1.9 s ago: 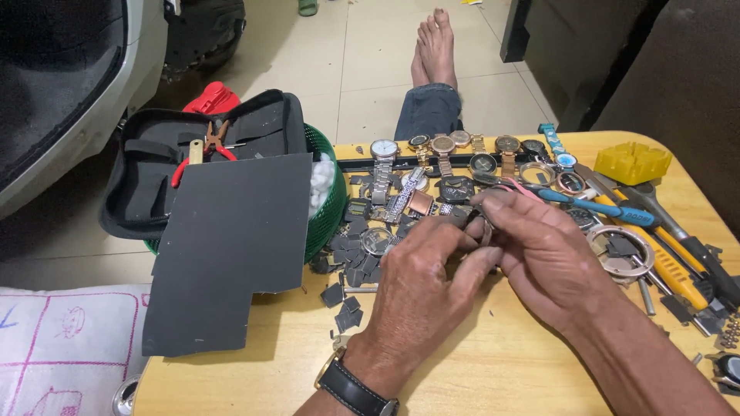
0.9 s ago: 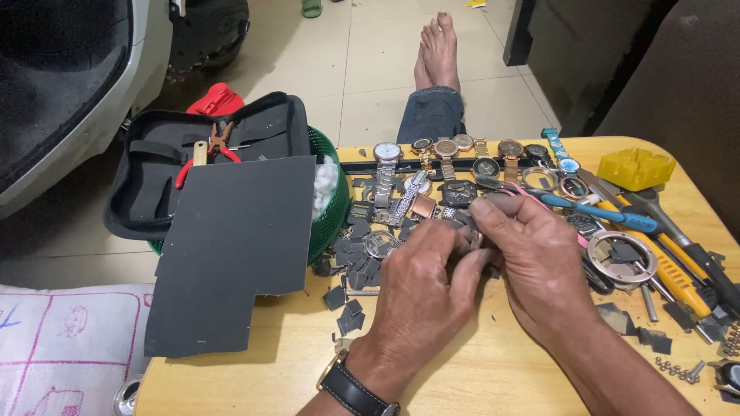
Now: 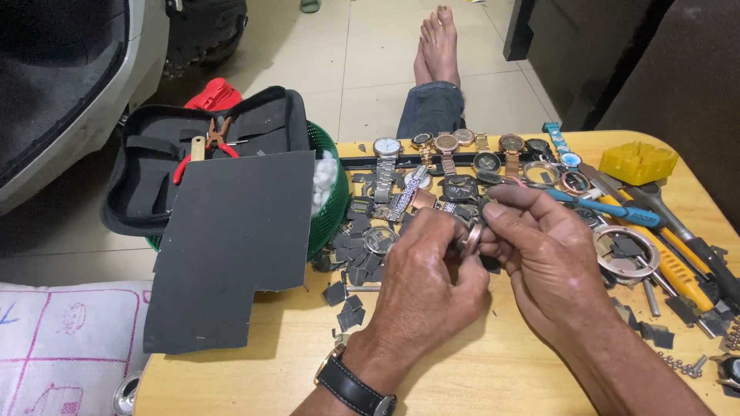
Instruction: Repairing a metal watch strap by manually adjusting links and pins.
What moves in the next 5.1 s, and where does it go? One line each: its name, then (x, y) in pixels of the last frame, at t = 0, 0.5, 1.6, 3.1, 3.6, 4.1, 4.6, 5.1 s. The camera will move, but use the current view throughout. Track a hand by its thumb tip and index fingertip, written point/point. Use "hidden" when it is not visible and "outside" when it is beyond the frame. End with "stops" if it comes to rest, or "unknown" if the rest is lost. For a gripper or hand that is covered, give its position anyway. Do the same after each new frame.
small rose-gold watch case: (472, 236) (468, 235) (464, 215) (473, 226) (470, 225) (475, 222) (488, 223) (494, 229)
small dark sandpaper piece: (483, 211) (479, 217) (467, 215) (479, 210) (473, 214) (479, 207) (490, 200) (493, 202)
left hand: (464, 260)/(467, 259) (464, 249)/(474, 257) (466, 244)/(476, 240) (471, 253)/(479, 251) (470, 243)/(472, 257) (468, 241)/(471, 253) (478, 257)/(483, 255) (486, 271)/(493, 258)
right hand: (499, 218)/(496, 191) (495, 219)/(490, 200) (482, 223)/(477, 199) (493, 210)/(486, 200) (488, 217)/(484, 202) (496, 207)/(487, 199) (507, 204)/(495, 191) (507, 200)/(495, 192)

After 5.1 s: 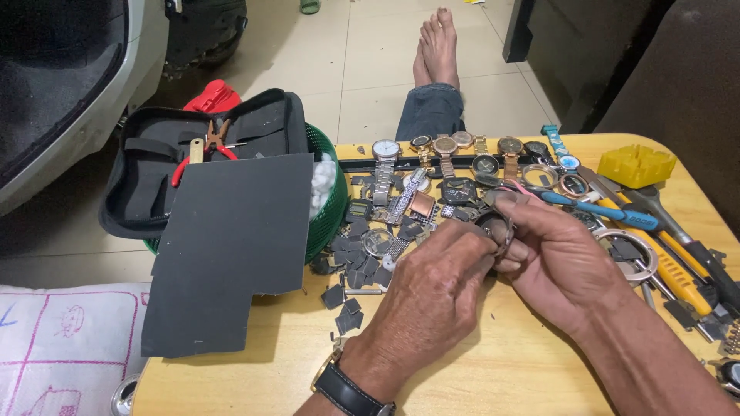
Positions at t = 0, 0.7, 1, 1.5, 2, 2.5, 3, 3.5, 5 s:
small rose-gold watch case: (494, 230) (488, 233) (486, 231) (470, 223) (468, 227) (462, 218) stops
small dark sandpaper piece: (493, 203) (484, 211) (483, 205) (473, 215) (480, 209) (474, 215) (472, 214) (481, 211) (473, 213)
left hand: (486, 273)/(493, 259) (491, 262)/(483, 260) (489, 257)/(482, 267) (467, 242)/(469, 252) (482, 244)/(476, 242) (455, 242)/(467, 236) (454, 238)/(463, 238) (449, 234)/(458, 235) (452, 236)/(464, 237)
right hand: (507, 201)/(495, 193) (501, 212)/(489, 194) (501, 203)/(490, 198) (490, 220)/(483, 203) (497, 213)/(485, 194) (488, 217)/(482, 204) (487, 220)/(478, 200) (498, 220)/(491, 200) (489, 218)/(477, 196)

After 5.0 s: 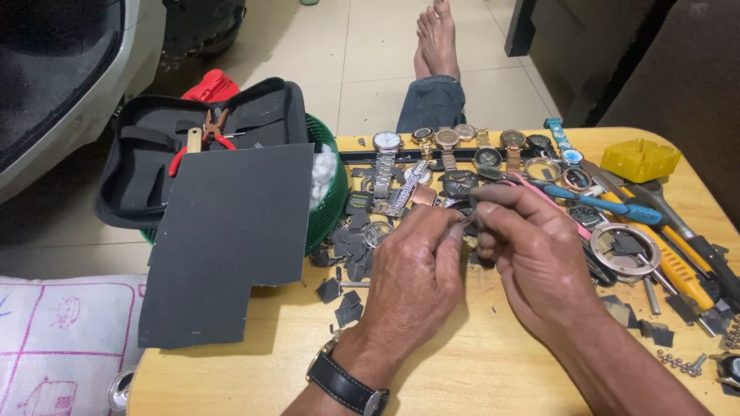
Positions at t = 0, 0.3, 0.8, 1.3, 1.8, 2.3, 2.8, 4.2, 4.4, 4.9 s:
small rose-gold watch case: (462, 215) (460, 215) (459, 216) (458, 217) (455, 210) (454, 221) (452, 218) (380, 176) (382, 176) (385, 180)
small dark sandpaper piece: (473, 208) (469, 210) (468, 214) (467, 214) (483, 203) (470, 209) (460, 218) (458, 246) (458, 246) (467, 239)
left hand: (451, 232)/(463, 233) (451, 235)/(465, 229) (449, 237)/(459, 232) (451, 235)/(460, 234) (448, 229)/(457, 228) (453, 235)/(455, 250) (450, 236)/(453, 252) (379, 196)/(393, 197) (381, 197)/(398, 197) (384, 199)/(398, 202)
right hand: (488, 213)/(477, 191) (483, 220)/(475, 198) (480, 225)/(475, 210) (479, 224)/(474, 209) (495, 210)/(491, 189) (489, 218)/(484, 198) (473, 228)/(467, 215) (471, 272)/(468, 276) (474, 278)/(474, 279) (490, 255)/(494, 254)

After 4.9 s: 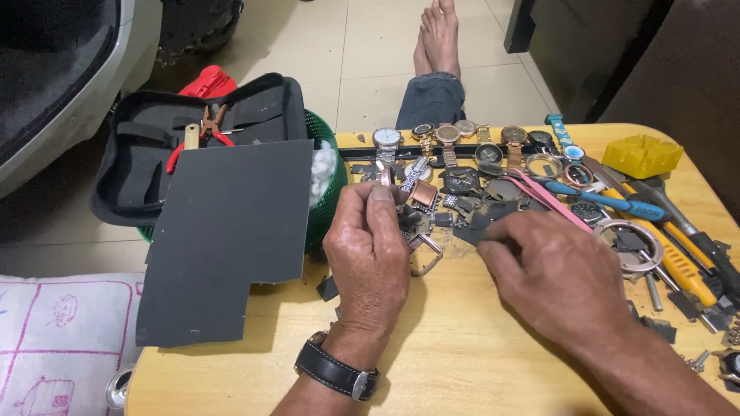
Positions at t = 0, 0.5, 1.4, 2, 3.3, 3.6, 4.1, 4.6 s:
small rose-gold watch case: (385, 174) (388, 175) (399, 177) (400, 180) (404, 175) (407, 177) stops
pink tweezers: (550, 200) (550, 200) (550, 200) (550, 200) (550, 200) (550, 200) (533, 191) hidden
left hand: (384, 194)/(398, 197) (391, 195)/(403, 198) (400, 196)/(413, 201) (401, 198)/(414, 204) (401, 195)/(414, 201) (407, 196)/(419, 204) stops
right hand: (491, 251)/(495, 249) (514, 243)/(517, 240) (477, 251)/(501, 236) (481, 254)/(500, 234) (589, 210)/(590, 198) (538, 229)/(551, 214) (553, 219)/(566, 206) (528, 186)/(534, 202)

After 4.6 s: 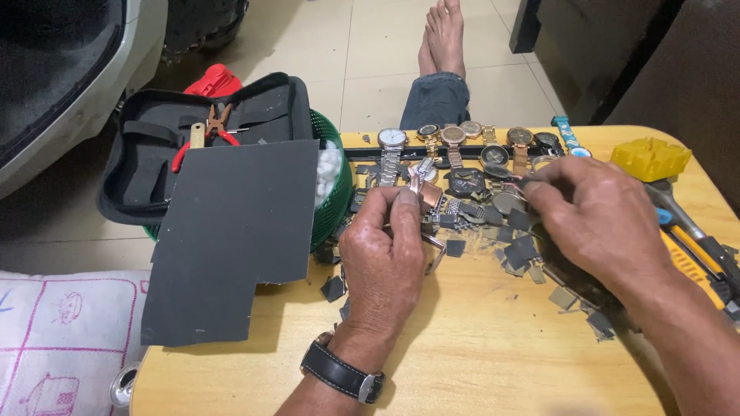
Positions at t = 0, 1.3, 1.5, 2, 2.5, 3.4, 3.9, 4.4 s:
small rose-gold watch case: (414, 183) (466, 217) (463, 215) (469, 216) (471, 211) (474, 215) (472, 213) (469, 211)
worn gray sandpaper piece: (521, 185) (470, 202) (464, 207) (471, 211) (480, 204) (481, 207) (480, 206) (475, 210)
left hand: (412, 199)/(422, 208) (454, 220)/(459, 229) (453, 217)/(458, 232) (458, 221)/(461, 230) (478, 232)/(468, 250) (470, 236)/(474, 248) (466, 234)/(471, 243) (463, 230)/(468, 237)
right hand: (533, 188)/(538, 204) (482, 209)/(481, 193) (478, 216)/(477, 204) (485, 217)/(485, 207) (488, 213)/(488, 203) (491, 211)/(492, 203) (492, 216)/(496, 197) (486, 221)/(483, 202)

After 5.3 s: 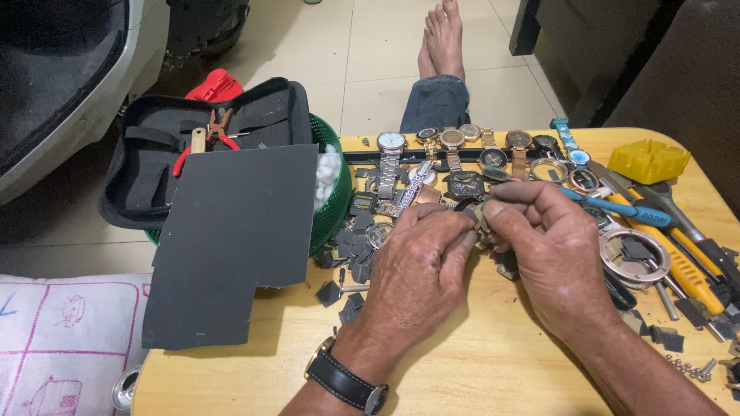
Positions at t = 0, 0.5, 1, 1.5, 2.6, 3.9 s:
left hand: (466, 244)/(473, 239) (462, 236)/(470, 235) (464, 249)/(476, 234) (469, 247)/(477, 244) (471, 252)/(478, 251) (475, 246)/(467, 254)
right hand: (494, 217)/(495, 194) (491, 217)/(488, 206) (495, 216)/(494, 210) (506, 211)/(500, 203) (495, 221)/(492, 203) (490, 222)/(482, 202)

